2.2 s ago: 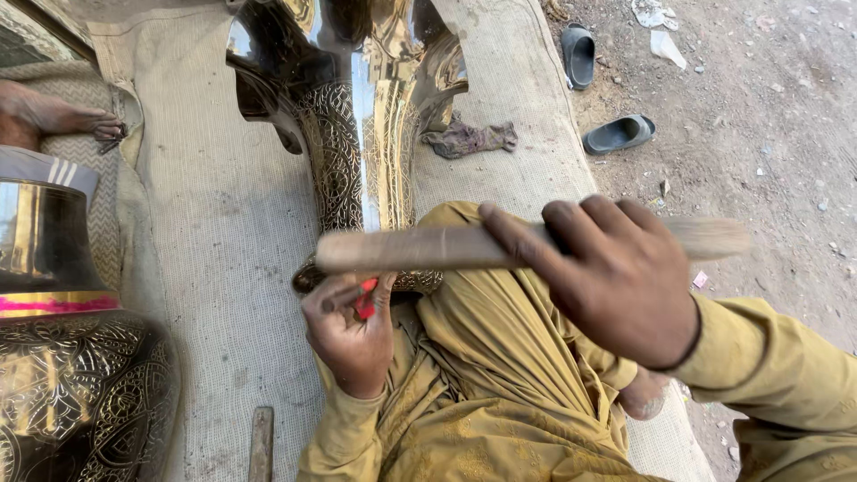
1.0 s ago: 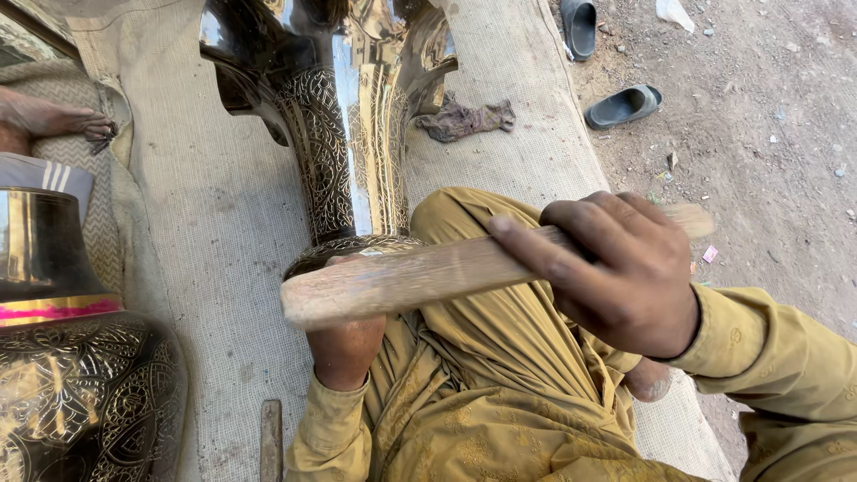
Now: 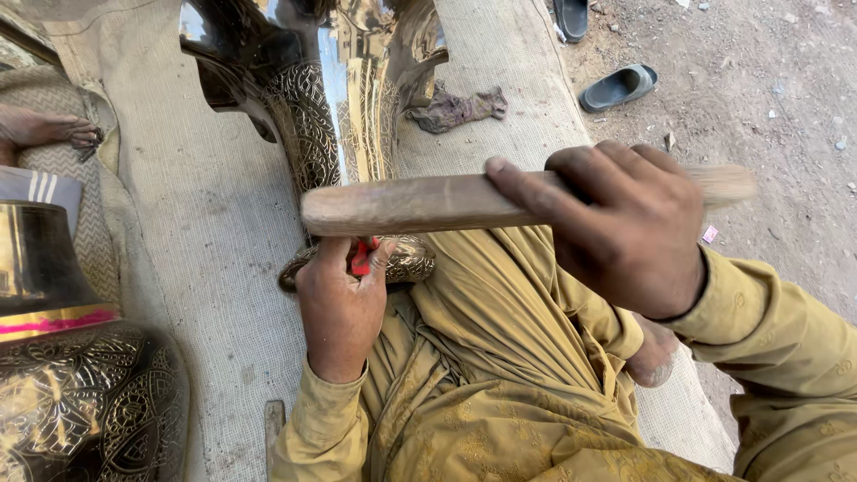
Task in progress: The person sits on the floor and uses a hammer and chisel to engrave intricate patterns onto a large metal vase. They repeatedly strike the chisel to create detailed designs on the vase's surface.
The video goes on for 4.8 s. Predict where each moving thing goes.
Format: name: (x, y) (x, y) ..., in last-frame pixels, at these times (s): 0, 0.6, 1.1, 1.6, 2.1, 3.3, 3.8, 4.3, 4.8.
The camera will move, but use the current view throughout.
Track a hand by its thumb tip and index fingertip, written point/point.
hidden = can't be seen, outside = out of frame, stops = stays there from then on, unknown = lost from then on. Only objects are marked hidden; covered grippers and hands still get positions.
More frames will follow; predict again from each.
wooden mallet stick: (529, 198) (544, 199) (514, 306) (564, 362) (571, 318) (554, 187) (577, 183) (578, 234) (658, 228)
metal chisel with red grip: (362, 254) (371, 252) (367, 307) (372, 317) (383, 308) (330, 285) (337, 262) (469, 212) (504, 226)
left hand: (393, 244)/(367, 227) (399, 250)/(376, 235) (382, 271)/(357, 284) (393, 274)/(366, 293) (404, 275)/(381, 291) (349, 270)/(339, 272) (373, 253)/(343, 242) (481, 242)/(486, 185) (487, 246)/(521, 211)
right hand: (536, 196)/(495, 167) (565, 208)/(519, 168) (482, 308)/(431, 318) (526, 360)/(456, 381) (539, 311)/(488, 327) (549, 225)/(560, 197) (574, 232)/(575, 200) (598, 274)/(593, 214) (637, 243)/(654, 197)

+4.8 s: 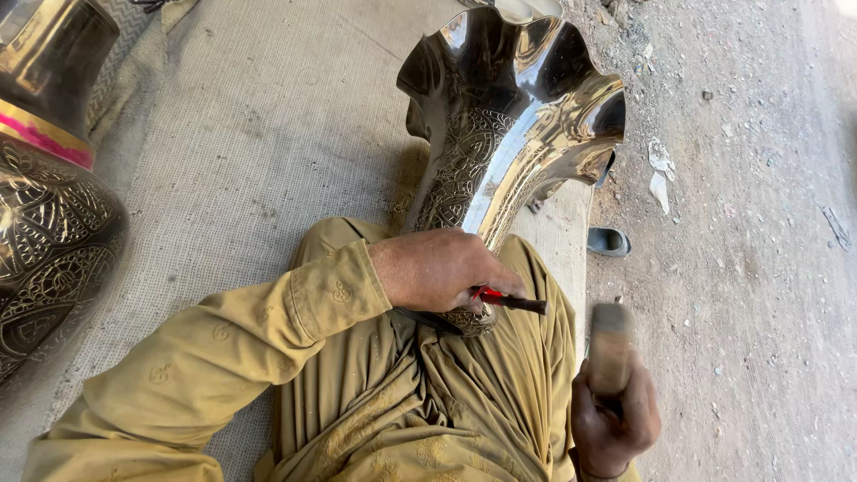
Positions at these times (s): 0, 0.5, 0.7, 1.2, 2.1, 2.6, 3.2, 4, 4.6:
wooden mallet stick: (609, 368) (596, 316) (598, 311) (624, 367) (586, 345) (601, 348) (621, 294) (609, 292) (630, 317)
metal chisel with red grip: (506, 300) (474, 273) (483, 273) (498, 297) (492, 301) (498, 293) (473, 261) (441, 266) (485, 271)
left hand: (482, 309)/(528, 296) (478, 284)/(498, 254) (480, 282)/(499, 258) (481, 304)/(521, 292) (481, 304)/(511, 293) (478, 310)/(516, 291) (478, 275)/(486, 247) (465, 281)/(452, 260) (484, 295)/(507, 261)
right hand: (585, 371)/(620, 341) (612, 350)/(635, 302) (615, 350)/(634, 296) (607, 375)/(632, 352) (587, 370)/(604, 343) (602, 366)/(637, 343) (637, 307)/(639, 267) (627, 302)/(599, 252) (626, 331)/(638, 286)

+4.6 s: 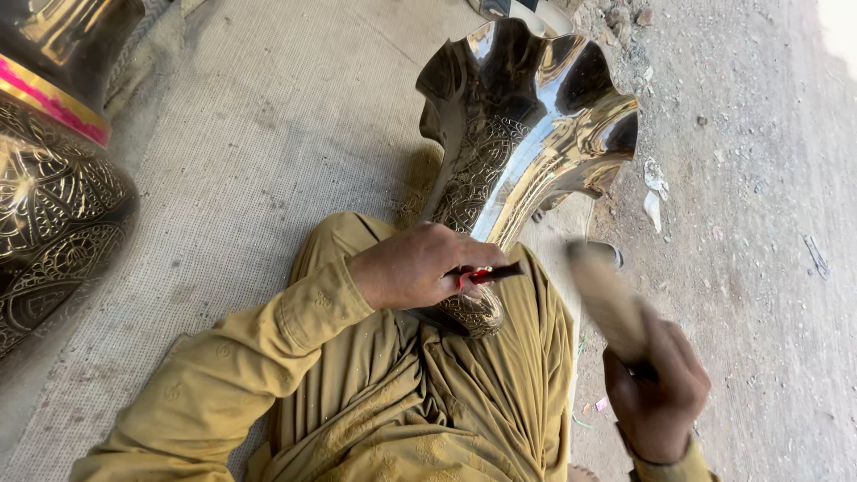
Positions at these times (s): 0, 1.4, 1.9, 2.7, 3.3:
wooden mallet stick: (625, 328) (624, 402) (594, 345) (654, 338) (598, 289)
metal chisel with red grip: (487, 274) (496, 328) (486, 287) (489, 285) (442, 272)
left hand: (485, 298)/(509, 266) (488, 322)/(501, 329) (487, 297)/(508, 284) (488, 301)/(525, 274) (461, 280)/(456, 261)
right hand: (620, 342)/(635, 298) (596, 366)/(627, 356) (596, 357)/(616, 323) (620, 333)/(645, 306) (633, 307)/(629, 246)

